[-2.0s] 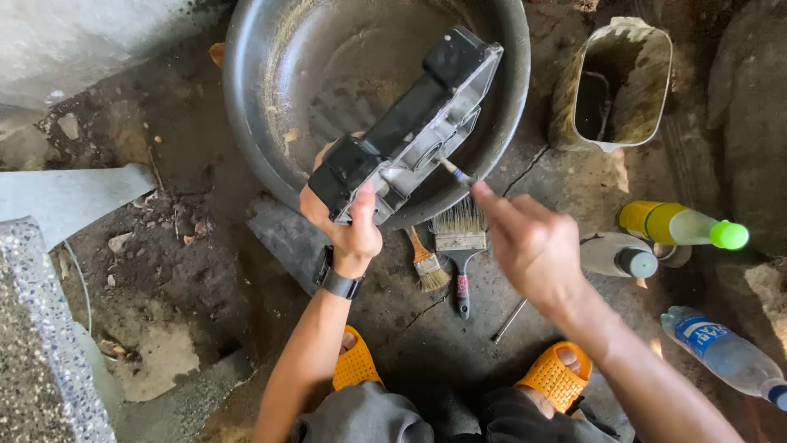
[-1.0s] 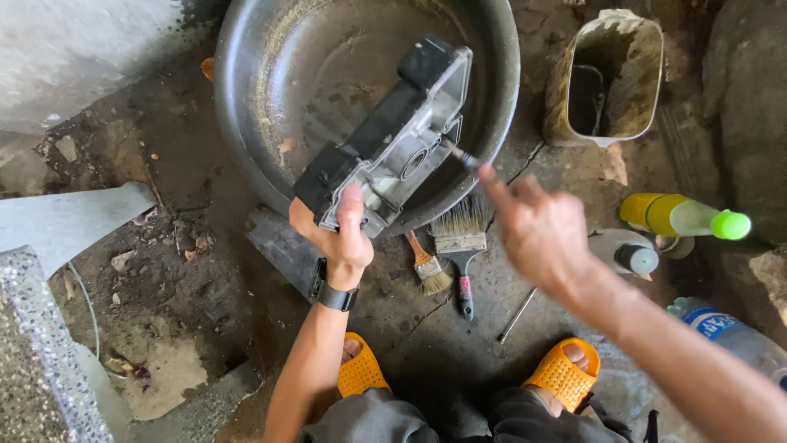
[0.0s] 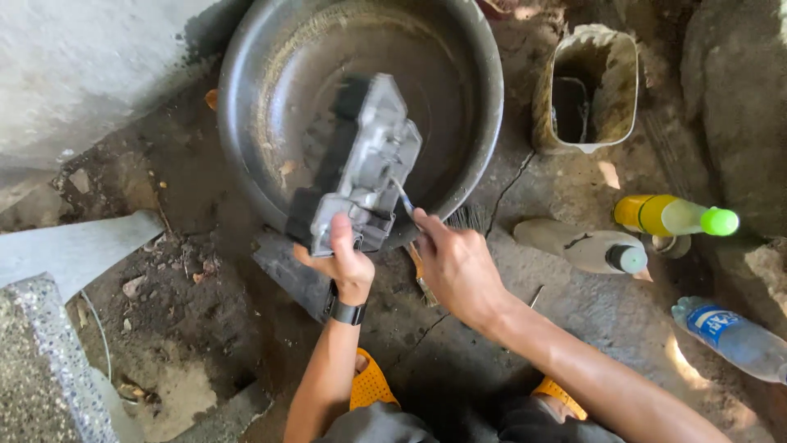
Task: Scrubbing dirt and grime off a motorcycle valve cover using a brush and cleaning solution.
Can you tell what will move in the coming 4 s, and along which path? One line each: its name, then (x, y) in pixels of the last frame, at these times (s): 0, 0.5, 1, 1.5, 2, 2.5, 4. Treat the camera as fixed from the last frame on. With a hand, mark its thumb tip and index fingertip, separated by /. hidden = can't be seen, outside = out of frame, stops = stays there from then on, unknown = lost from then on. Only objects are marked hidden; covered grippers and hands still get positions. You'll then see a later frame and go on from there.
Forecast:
metal valve cover: (360, 166) (329, 174) (340, 160) (359, 53) (363, 47) (342, 45) (309, 49)
blue-handled toothbrush: (406, 201) (402, 190) (498, 150) outside outside outside outside
left hand: (337, 219)/(315, 199) (300, 227)/(302, 213) (298, 191)/(305, 186) (315, 55)/(324, 60) (308, 38)/(330, 43) (248, 30)/(312, 27) (266, 43)/(272, 39)
right hand: (419, 240)/(413, 210) (417, 232)/(409, 211) (519, 193)/(513, 164) outside outside outside outside

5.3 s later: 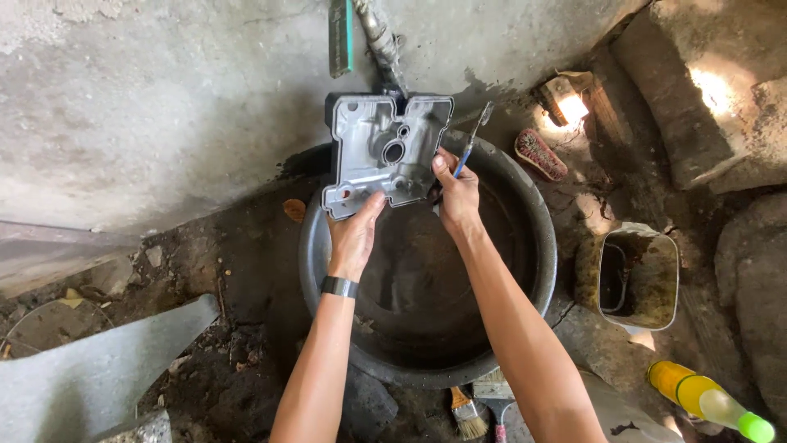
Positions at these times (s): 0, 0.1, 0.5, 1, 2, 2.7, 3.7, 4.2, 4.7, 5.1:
metal valve cover: (386, 150) (389, 152) (397, 155) (449, 158) (413, 184) (470, 116) (518, 286) (426, 242) (427, 272) (441, 273)
blue-handled toothbrush: (467, 148) (468, 148) (462, 156) (553, 139) (285, 33) (591, 274) (538, 341) (597, 283) (636, 243) (655, 247)
left hand: (378, 197)/(364, 181) (377, 197)/(361, 181) (383, 193)/(360, 163) (414, 185)/(415, 186) (422, 200)/(396, 194) (485, 157)/(442, 116) (477, 356)/(454, 283) (389, 271)/(372, 251) (362, 301)/(365, 282) (368, 296)/(373, 284)
right hand: (437, 157)/(435, 148) (435, 156)/(431, 145) (435, 161)/(432, 152) (529, 161)/(525, 155) (322, 41)/(310, 23) (578, 300)/(563, 272) (559, 370)/(554, 334) (638, 253)/(637, 252) (659, 249)/(657, 249) (682, 250)/(679, 254)

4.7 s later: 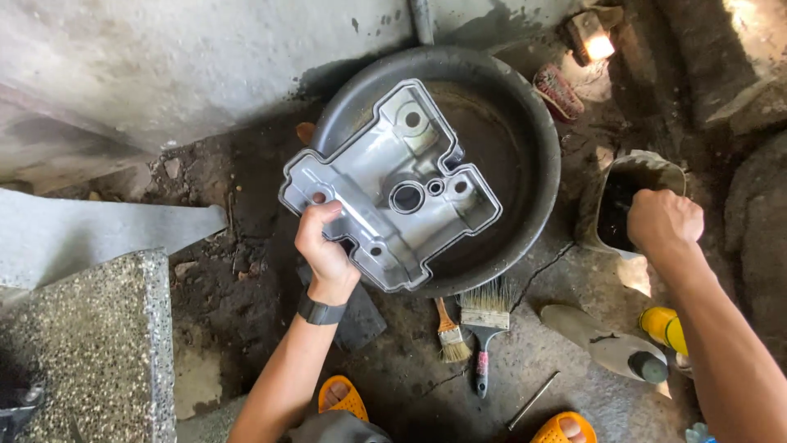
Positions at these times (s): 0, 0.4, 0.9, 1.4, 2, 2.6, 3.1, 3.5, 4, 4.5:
metal valve cover: (391, 188) (406, 192) (411, 198) (415, 182) (430, 184) (431, 185) (402, 166) (385, 171) (370, 171) (367, 170)
blue-handled toothbrush: (623, 207) (642, 211) (656, 211) (458, 278) (446, 258) (441, 266) (456, 266) (454, 276) (460, 259) (457, 251)
left hand: (327, 207)/(332, 193) (334, 206)/(341, 198) (335, 214)/(342, 202) (366, 231)/(375, 205) (392, 237)/(392, 202) (396, 233)/(394, 196) (360, 218)/(352, 209) (329, 204)/(335, 193) (317, 206)/(324, 193) (316, 208)/(324, 198)
right hand: (645, 212)/(645, 214) (668, 213)/(667, 219) (676, 211)/(682, 218) (504, 327)/(476, 287) (480, 311)/(460, 264) (471, 313)/(457, 274) (484, 305)/(468, 275) (486, 318)/(471, 285) (482, 295)/(472, 268) (479, 286)/(469, 256)

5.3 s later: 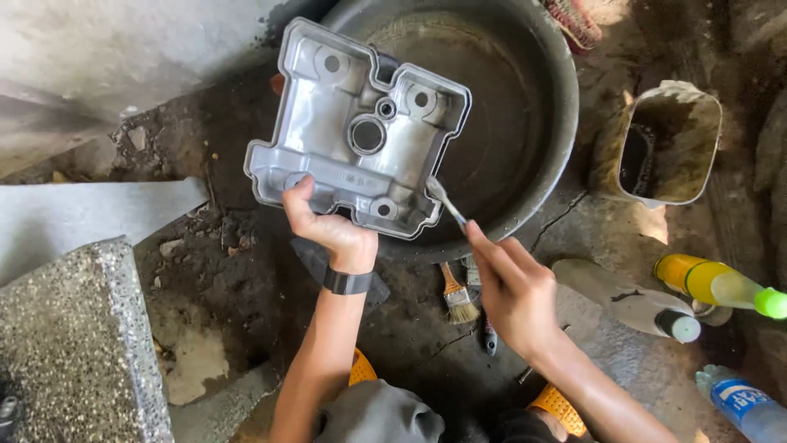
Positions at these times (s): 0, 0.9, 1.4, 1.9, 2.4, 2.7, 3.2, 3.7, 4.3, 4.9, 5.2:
metal valve cover: (359, 133) (380, 156) (399, 177) (413, 183) (423, 184) (424, 184) (430, 185) (417, 178) (421, 176) stops
blue-handled toothbrush: (456, 215) (501, 198) (462, 227) (450, 240) (455, 243) (455, 246) (461, 252) (479, 243) (474, 244) stops
left hand: (301, 186)/(307, 175) (309, 158)/(324, 148) (330, 152)/(341, 156) (347, 155)/(365, 150) (356, 161)/(372, 154) (359, 161)/(376, 155) (363, 165)/(383, 155) (349, 162)/(370, 151) (352, 163)/(373, 153) (354, 163)/(375, 153) (358, 166)/(377, 159)
right hand: (477, 254)/(470, 226) (559, 205)/(541, 182) (538, 214)/(515, 198) (533, 216)/(513, 215) (543, 230)/(510, 223) (544, 238)/(512, 226) (536, 239)/(513, 231) (561, 249)/(537, 228) (545, 240)/(540, 237) (547, 254)/(551, 237) (547, 258)/(540, 238)

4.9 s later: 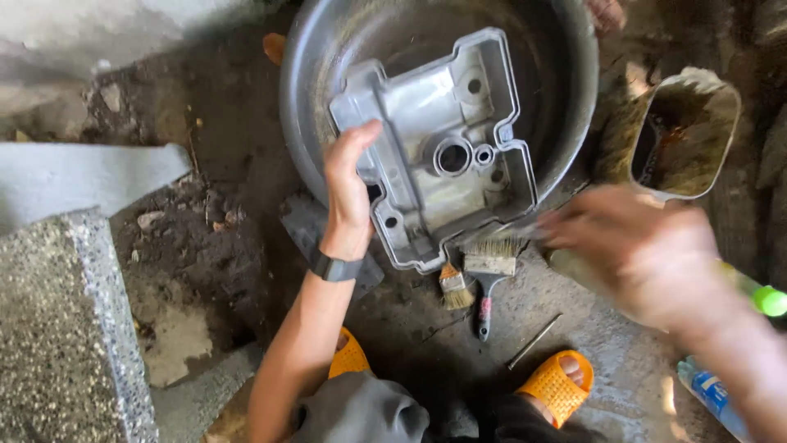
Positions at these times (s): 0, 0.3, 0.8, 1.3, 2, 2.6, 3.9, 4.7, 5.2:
metal valve cover: (434, 151) (434, 154) (414, 150) (400, 141) (384, 144) (386, 128) (360, 129) (365, 133) (369, 135)
blue-handled toothbrush: (516, 233) (515, 230) (575, 207) (627, 232) (500, 317) (514, 312) stops
thin metal rod: (535, 341) (535, 341) (535, 341) (535, 341) (535, 341) (536, 315) (518, 188) (513, 189) (522, 186)
left hand: (360, 130)/(383, 121) (364, 134)/(384, 127) (344, 134)/(365, 131) (319, 140)/(332, 133) (310, 143)/(317, 135) (306, 153)/(317, 140) (289, 196)/(301, 186) (322, 199)/(312, 186) (316, 198)/(316, 186)
right hand: (566, 243)/(571, 225) (564, 246)/(558, 225) (589, 224)/(600, 217) (599, 254)/(611, 230) (465, 346)/(460, 327) (523, 326)/(533, 330) (490, 231)/(481, 197) (491, 228)/(479, 191) (497, 226)/(482, 192)

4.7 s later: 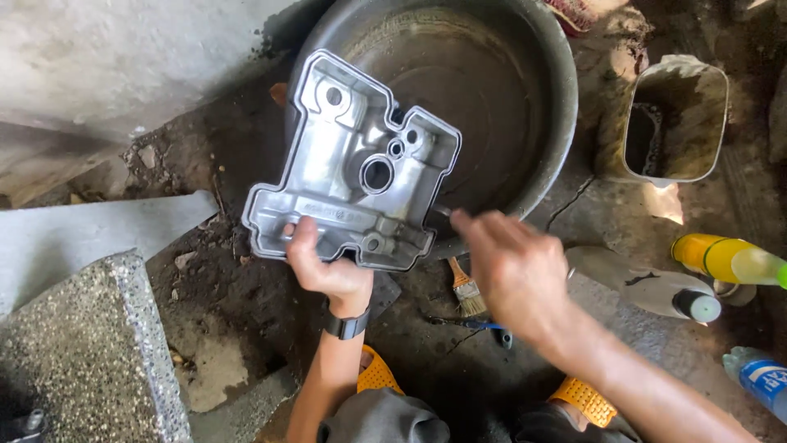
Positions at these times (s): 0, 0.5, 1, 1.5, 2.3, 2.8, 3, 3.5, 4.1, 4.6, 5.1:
metal valve cover: (358, 169) (362, 170) (359, 169) (352, 169) (353, 172) (352, 168) (348, 168) (339, 177) (351, 182) (364, 186) (373, 188)
thin metal rod: (445, 212) (454, 208) (444, 229) (444, 233) (458, 239) (459, 248) (452, 253) (545, 255) (581, 296) (594, 273) (544, 221)
left hand: (326, 232)/(315, 221) (321, 232)/(319, 221) (315, 234)/(315, 220) (290, 218)/(300, 198) (289, 220)/(296, 196) (290, 218)/(295, 190) (286, 218)/(295, 202) (265, 223)/(274, 195) (273, 221)/(282, 193) (289, 216)/(298, 186) (297, 212)/(310, 195)
right hand: (476, 242)/(459, 209) (482, 239)/(462, 209) (480, 245)/(456, 222) (472, 274)/(451, 238) (477, 292)/(458, 247) (479, 287)/(457, 257) (481, 285)/(458, 249) (536, 281)/(529, 268) (526, 298)/(509, 288) (574, 276)/(549, 251) (549, 219)/(529, 214)

